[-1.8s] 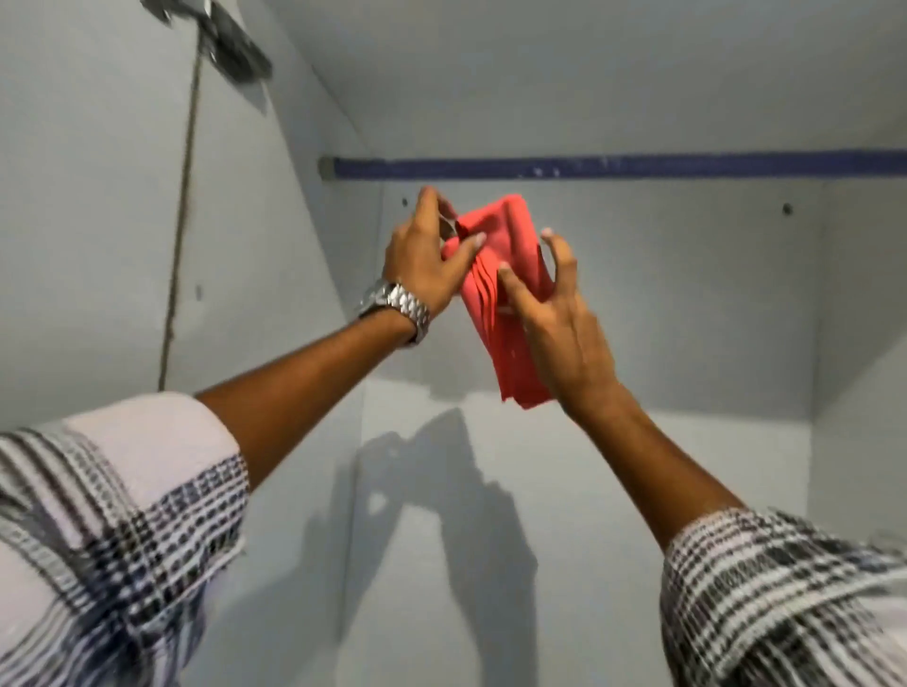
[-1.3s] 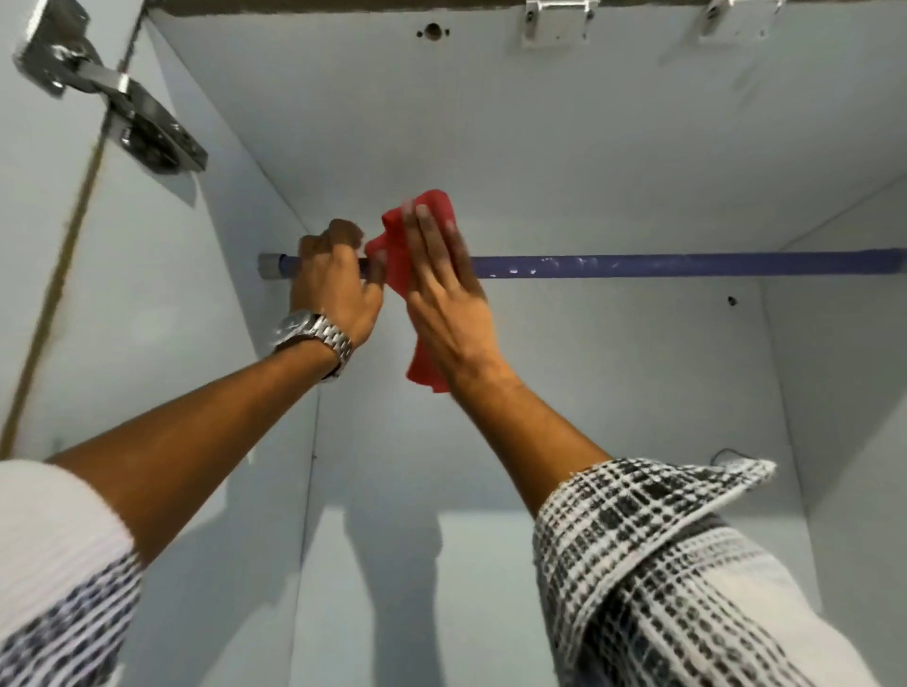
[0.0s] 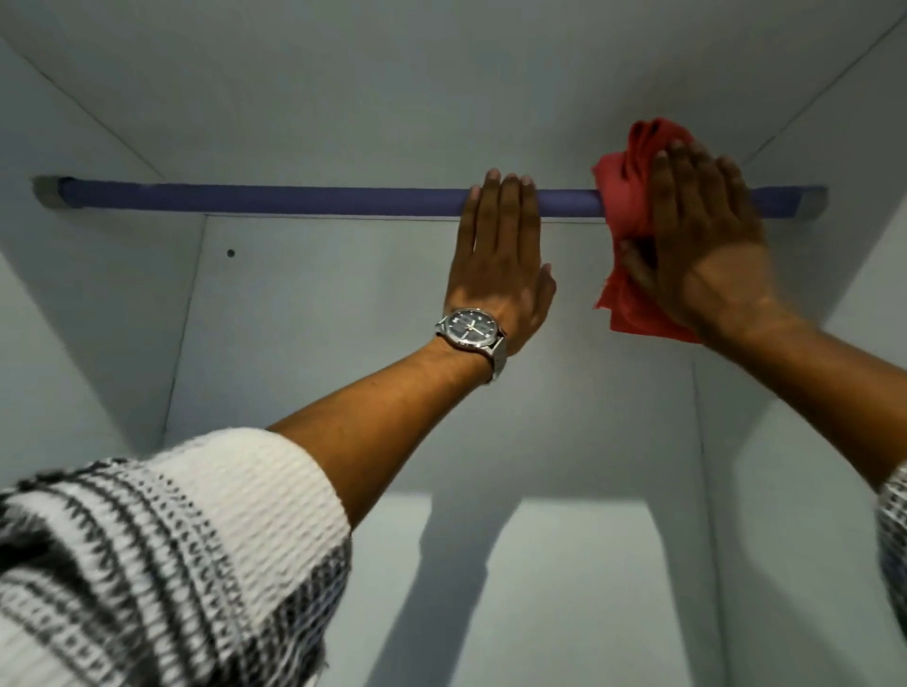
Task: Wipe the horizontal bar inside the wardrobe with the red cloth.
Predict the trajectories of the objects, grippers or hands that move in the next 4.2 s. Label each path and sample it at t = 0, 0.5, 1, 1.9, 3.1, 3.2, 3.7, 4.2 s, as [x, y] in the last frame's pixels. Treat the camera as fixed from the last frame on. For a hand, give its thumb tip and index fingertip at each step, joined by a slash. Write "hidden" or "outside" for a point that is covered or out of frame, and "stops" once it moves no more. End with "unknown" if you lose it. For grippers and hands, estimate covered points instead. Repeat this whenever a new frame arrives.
red cloth: [641, 234] [784, 252] [612, 258] [202, 258] [652, 267] [696, 272] [443, 264] [210, 260]
left hand: [545, 262]/[519, 180] [663, 263]/[643, 186] [412, 247]/[396, 170] [107, 258]/[105, 191] [538, 260]/[502, 183] [530, 263]/[500, 181] [293, 251]/[280, 184] [71, 222]/[83, 165]
right hand: [622, 231]/[671, 151] [740, 245]/[772, 162] [568, 222]/[565, 151] [191, 220]/[188, 169] [616, 230]/[655, 183] [663, 229]/[704, 183] [458, 225]/[492, 187] [173, 234]/[176, 191]

